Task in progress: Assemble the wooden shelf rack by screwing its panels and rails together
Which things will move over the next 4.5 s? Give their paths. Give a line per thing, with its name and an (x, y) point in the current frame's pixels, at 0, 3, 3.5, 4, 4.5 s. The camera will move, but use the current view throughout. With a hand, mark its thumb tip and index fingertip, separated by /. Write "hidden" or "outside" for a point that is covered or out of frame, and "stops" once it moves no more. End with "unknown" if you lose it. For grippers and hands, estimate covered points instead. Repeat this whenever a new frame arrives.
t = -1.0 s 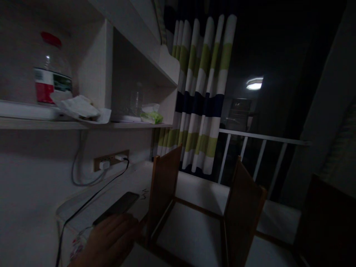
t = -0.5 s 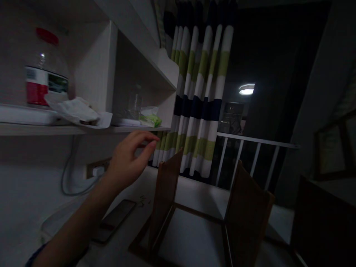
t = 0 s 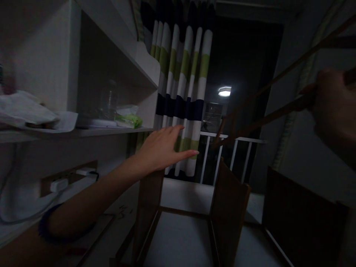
wooden ladder-shaped side frame: (284, 96) (230, 163) (232, 164) (234, 164) (236, 164)
left hand: (197, 152)/(184, 128) (168, 165)/(162, 160) (167, 166)/(163, 161) (172, 164)/(168, 164) (170, 165)/(166, 161)
right hand: (323, 73)/(299, 92) (326, 185)/(349, 172) (342, 182)/(334, 184) (342, 179)/(330, 184) (350, 183)/(355, 187)

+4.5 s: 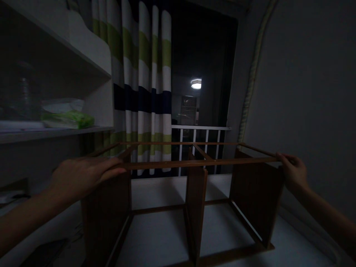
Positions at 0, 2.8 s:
left hand: (120, 168)/(119, 164) (82, 180)/(96, 168)
right hand: (277, 153)/(280, 156) (288, 158)/(288, 159)

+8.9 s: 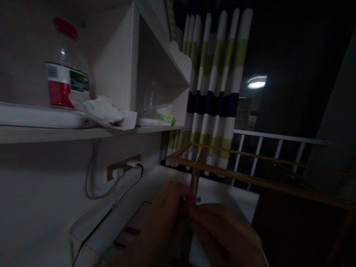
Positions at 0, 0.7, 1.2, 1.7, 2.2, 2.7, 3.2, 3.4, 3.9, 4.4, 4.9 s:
small metal screw: (198, 200) (192, 160) (192, 161) (193, 162) (192, 162) (193, 162) (193, 162) (193, 162) hidden hidden hidden
small metal hex key: hidden hidden hidden hidden hidden (199, 148) (194, 149) (195, 149) (195, 151) (194, 153) (194, 156)
left hand: (184, 203)/(190, 207) (193, 176)/(187, 165) (196, 172)/(191, 161) (196, 171)/(192, 162) (197, 172)/(191, 162) (196, 172)/(191, 162) (192, 171)/(192, 163) (194, 171)/(193, 163) (195, 172)/(193, 162) stops
right hand: (196, 230)/(187, 212) (194, 159)/(192, 157) (194, 158)/(193, 158) (194, 160)/(195, 163) (195, 162)/(193, 165) (206, 148)/(195, 143) (201, 156)/(189, 142) (202, 156)/(189, 144) (199, 158)/(188, 145) (197, 158)/(190, 149) (194, 158)/(193, 150)

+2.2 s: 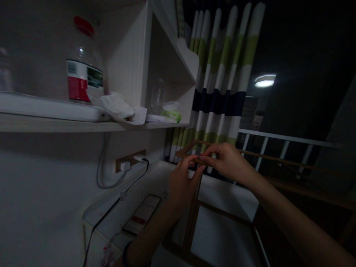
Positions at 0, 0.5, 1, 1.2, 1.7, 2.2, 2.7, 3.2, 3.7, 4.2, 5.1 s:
small metal hex key: hidden (205, 144) (201, 144) (202, 145) (202, 147) (201, 148) (201, 151) (200, 151) (197, 154) (199, 155) (195, 151)
right hand: (202, 157)/(199, 160) (213, 145)/(202, 140) (208, 151)/(197, 138) (208, 152)/(197, 140) (206, 153)/(195, 141) (204, 153)/(197, 144) (200, 154)/(200, 146) (199, 152)/(202, 146) (195, 155)/(196, 148) (202, 153)/(198, 149) (195, 156)/(196, 148)

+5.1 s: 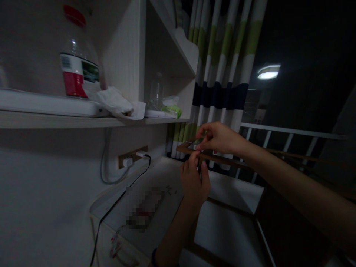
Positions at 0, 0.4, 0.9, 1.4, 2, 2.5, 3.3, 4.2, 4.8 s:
wooden ladder-shaped side frame: (286, 164) (285, 164) (285, 164) (287, 165) (290, 166) (289, 163) (288, 164) (291, 164) (294, 166)
small metal hex key: (195, 145) (197, 146) (205, 148) (208, 148) (203, 150) (192, 150) (189, 144) (196, 143) (206, 147)
left hand: (203, 163)/(199, 151) (203, 163)/(199, 151) (203, 163)/(200, 151) (203, 163)/(200, 151) (202, 162)/(200, 151) (198, 155)/(198, 150) (200, 156)/(200, 152) stops
right hand: (196, 150)/(196, 142) (195, 146)/(196, 149) (210, 148)/(205, 149) (213, 151)/(215, 149) (216, 154)/(206, 157) (195, 152)/(194, 154) (192, 146)/(191, 143) (197, 144)/(195, 146) (211, 149)/(210, 152)

